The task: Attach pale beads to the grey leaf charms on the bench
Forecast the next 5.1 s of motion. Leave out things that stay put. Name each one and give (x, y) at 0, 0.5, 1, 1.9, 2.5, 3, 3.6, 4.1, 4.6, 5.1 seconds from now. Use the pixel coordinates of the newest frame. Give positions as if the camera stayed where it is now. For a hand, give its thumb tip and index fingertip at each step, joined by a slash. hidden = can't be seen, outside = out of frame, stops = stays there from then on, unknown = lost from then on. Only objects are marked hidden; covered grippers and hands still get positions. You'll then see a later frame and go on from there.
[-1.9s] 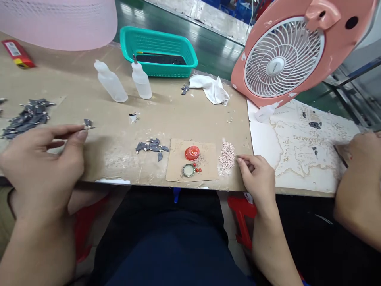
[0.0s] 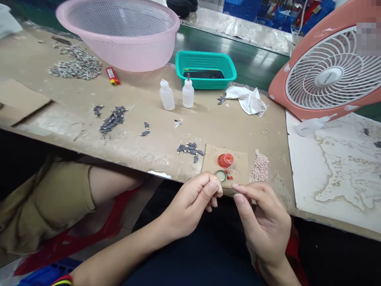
grey leaf charm: hidden hidden hidden (172, 146) (175, 152) (180, 155) (198, 169) (218, 188) (224, 195) (224, 194)
small pale bead: (230, 195) (223, 191) (219, 190) (233, 160) (233, 160) (233, 160) (238, 173) (238, 192) (227, 195) hidden
left hand: (219, 182)/(221, 198) (223, 187)/(222, 208) (219, 186)/(214, 205) (170, 149)/(170, 147) (173, 153)/(173, 148) (177, 156)/(178, 153) (194, 170)/(197, 166) (212, 189)/(220, 183) (220, 196)/(229, 195) (221, 195)/(229, 194)
right hand: (237, 199)/(234, 188) (228, 196)/(223, 192) (223, 194)/(221, 197) (238, 160)/(237, 162) (236, 159)/(236, 163) (236, 159)/(236, 163) (241, 174)/(241, 178) (243, 192)/(241, 195) (231, 199)/(229, 200) (230, 195)/(228, 198)

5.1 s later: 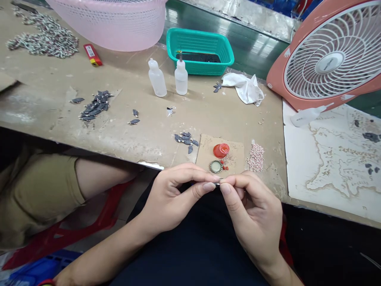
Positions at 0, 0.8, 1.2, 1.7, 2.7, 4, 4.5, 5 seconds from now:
grey leaf charm: (217, 184) (217, 183) (165, 137) (135, 127) stops
small pale bead: hidden hidden hidden hidden (233, 183) (228, 150) stops
left hand: (215, 186)/(222, 184) (216, 184)/(225, 181) (162, 139)/(163, 133) (144, 123)/(138, 112) (236, 179)/(230, 193) (189, 148)/(187, 152) (184, 145)/(190, 142) (190, 152)/(193, 151)
right hand: (224, 186)/(221, 188) (223, 186)/(219, 185) (266, 172)/(265, 171) (264, 168)/(261, 169) (237, 192)/(237, 186) (233, 148)/(231, 152) stops

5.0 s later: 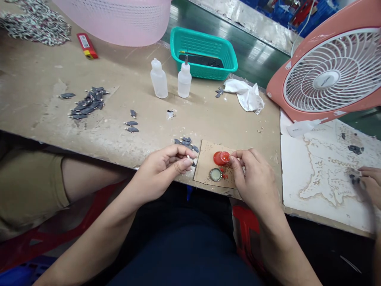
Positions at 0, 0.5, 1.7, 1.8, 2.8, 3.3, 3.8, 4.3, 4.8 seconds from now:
grey leaf charm: (193, 164) (202, 170) (229, 198) (229, 198) (227, 195) (223, 190) (151, 124) hidden hidden
small pale bead: (229, 156) (231, 157) (232, 197) (232, 197) hidden hidden hidden hidden hidden
left hand: (193, 160)/(196, 159) (200, 170)/(201, 166) (228, 201)/(235, 195) (227, 201)/(234, 196) (225, 197)/(238, 198) (220, 190)/(230, 190) (161, 126)/(162, 117) (173, 133)/(167, 121) (177, 140)/(174, 131)
right hand: (233, 158)/(231, 160) (233, 158)/(231, 161) (236, 201)/(234, 201) (236, 200)/(233, 201) (231, 198)/(227, 196) (232, 191)/(226, 188) (261, 180)/(258, 178) (263, 179)/(260, 180) (266, 167)/(261, 164)

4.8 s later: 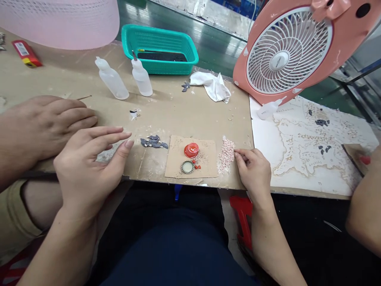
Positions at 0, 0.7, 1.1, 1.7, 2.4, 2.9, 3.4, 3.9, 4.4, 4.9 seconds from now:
grey leaf charm: hidden hidden hidden hidden hidden hidden (116, 138) (123, 145) (151, 177) (160, 186)
small pale bead: hidden (225, 174) (198, 189) (181, 192) (197, 156) (195, 152) (195, 151) (196, 153) (187, 176) (177, 184)
left hand: (132, 142)/(128, 133) (200, 185)/(206, 185) (200, 187)/(197, 199) (181, 190)/(175, 202) (138, 146)/(144, 146) (132, 150)/(134, 146) (122, 140)/(126, 139) (135, 148)/(138, 145) (168, 179)/(164, 172) (177, 189)/(171, 180)
right hand: (237, 154)/(235, 152) (228, 176)/(224, 176) (203, 194)/(198, 186) (183, 193)/(182, 196) (200, 156)/(199, 159) (196, 150)/(199, 154) (196, 150)/(199, 154) (197, 151)/(199, 156) (190, 175)/(189, 176) (182, 187)/(176, 188)

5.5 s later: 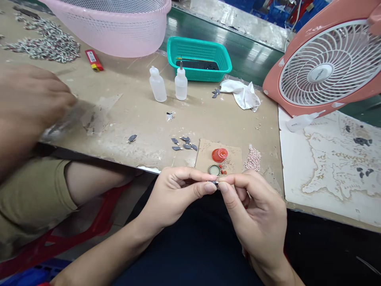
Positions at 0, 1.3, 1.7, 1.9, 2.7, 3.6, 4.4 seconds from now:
grey leaf charm: (216, 184) (141, 121) (133, 122) (129, 123) stops
small pale bead: hidden hidden hidden hidden (264, 167) (225, 185) (229, 163)
left hand: (220, 188)/(218, 180) (165, 120)/(175, 124) (171, 137)/(167, 122) (218, 172)/(225, 171) (244, 191)/(245, 193) (230, 181)/(224, 194) (183, 151)/(180, 149)
right hand: (224, 186)/(220, 190) (265, 156)/(262, 153) (270, 158)/(267, 159) (276, 168)/(270, 167) (269, 168)/(264, 171) (230, 190)/(227, 183) (233, 163)/(230, 167)

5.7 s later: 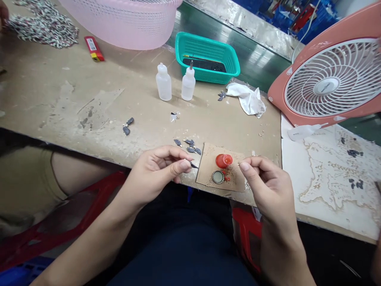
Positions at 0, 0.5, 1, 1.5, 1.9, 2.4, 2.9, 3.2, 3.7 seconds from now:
grey leaf charm: (193, 165) (231, 192) (235, 194) (236, 195) (234, 195) (216, 177) (140, 123) (146, 125) (160, 132)
small pale bead: (238, 164) (231, 189) (228, 190) hidden hidden hidden hidden hidden hidden
left hand: (193, 163)/(192, 160) (224, 189)/(225, 182) (228, 191)/(227, 185) (229, 195)/(228, 190) (228, 194)/(230, 193) (203, 174)/(208, 171) (147, 125)/(142, 111) (160, 132)/(158, 121) (239, 195)/(247, 194)
right hand: (241, 163)/(239, 169) (235, 189)/(233, 191) (231, 192)/(229, 193) (231, 195)/(231, 196) (228, 196)/(225, 194) (263, 182)/(262, 175) (267, 173)/(262, 169) (264, 167)/(260, 166) (272, 189)/(266, 188)

